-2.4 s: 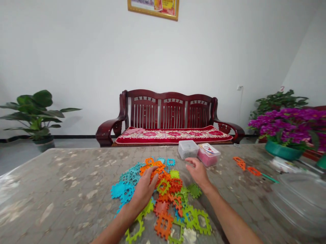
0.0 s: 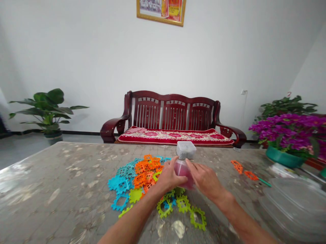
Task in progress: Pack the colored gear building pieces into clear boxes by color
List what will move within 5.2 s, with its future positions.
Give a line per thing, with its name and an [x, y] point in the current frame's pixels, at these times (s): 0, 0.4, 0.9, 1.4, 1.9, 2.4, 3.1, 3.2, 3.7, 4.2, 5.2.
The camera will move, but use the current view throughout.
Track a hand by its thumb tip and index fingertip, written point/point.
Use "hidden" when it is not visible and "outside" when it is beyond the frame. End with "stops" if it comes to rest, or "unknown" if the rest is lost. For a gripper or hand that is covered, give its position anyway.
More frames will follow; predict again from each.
clear hinged box with labeled lid: [184, 174] [184, 173] [187, 176] [182, 178] [186, 176] [189, 178] [149, 151] [144, 151] [142, 154] [151, 157] [203, 178]
bunch of red gear pieces: hidden hidden hidden [182, 175] [184, 176] [185, 184] [148, 158] [142, 157] [142, 167] [145, 179] [146, 177]
left hand: [185, 180]/[178, 157] [187, 179]/[179, 156] [188, 182]/[180, 157] [181, 188]/[170, 158] [186, 184]/[174, 161] [184, 176]/[181, 166] [143, 155]/[138, 147] [139, 154]/[133, 145] [136, 161]/[137, 148] [143, 161]/[147, 151] [192, 167]/[189, 167]
right hand: [194, 171]/[185, 161] [195, 174]/[185, 159] [195, 170]/[187, 163] [193, 170]/[187, 166] [198, 157]/[197, 157] [203, 154]/[201, 154] [193, 178]/[188, 175] [192, 179]/[188, 176] [191, 179]/[187, 178] [190, 180]/[187, 177] [226, 160]/[211, 154]

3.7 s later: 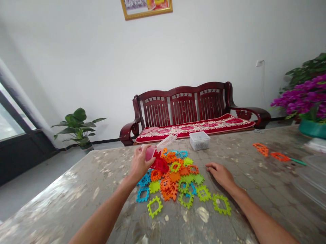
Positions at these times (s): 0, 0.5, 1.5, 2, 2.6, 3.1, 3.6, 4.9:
clear hinged box with labeled lid: [156, 151] [164, 152] [219, 166] [232, 166] [245, 160] [251, 159] stops
bunch of red gear pieces: [159, 163] [164, 173] [165, 171] [165, 171] [165, 171] [166, 166] [163, 168] [161, 175]
pile of orange, blue and green gear pieces: [173, 180] [173, 180] [173, 180] [173, 180] [173, 180] [173, 180] [161, 177] [165, 177]
left hand: [153, 157]/[151, 146] [159, 157]/[161, 147] [207, 156]/[205, 156] [221, 160]/[218, 156] [227, 218]/[224, 197] [179, 176]/[176, 164] [156, 180]/[161, 170] [151, 171]/[151, 168]
right hand: [209, 168]/[205, 167] [209, 169]/[205, 167] [242, 144]/[225, 140] [239, 147]/[232, 146] [263, 150]/[266, 147] [250, 162]/[247, 164] [180, 159]/[179, 150] unknown

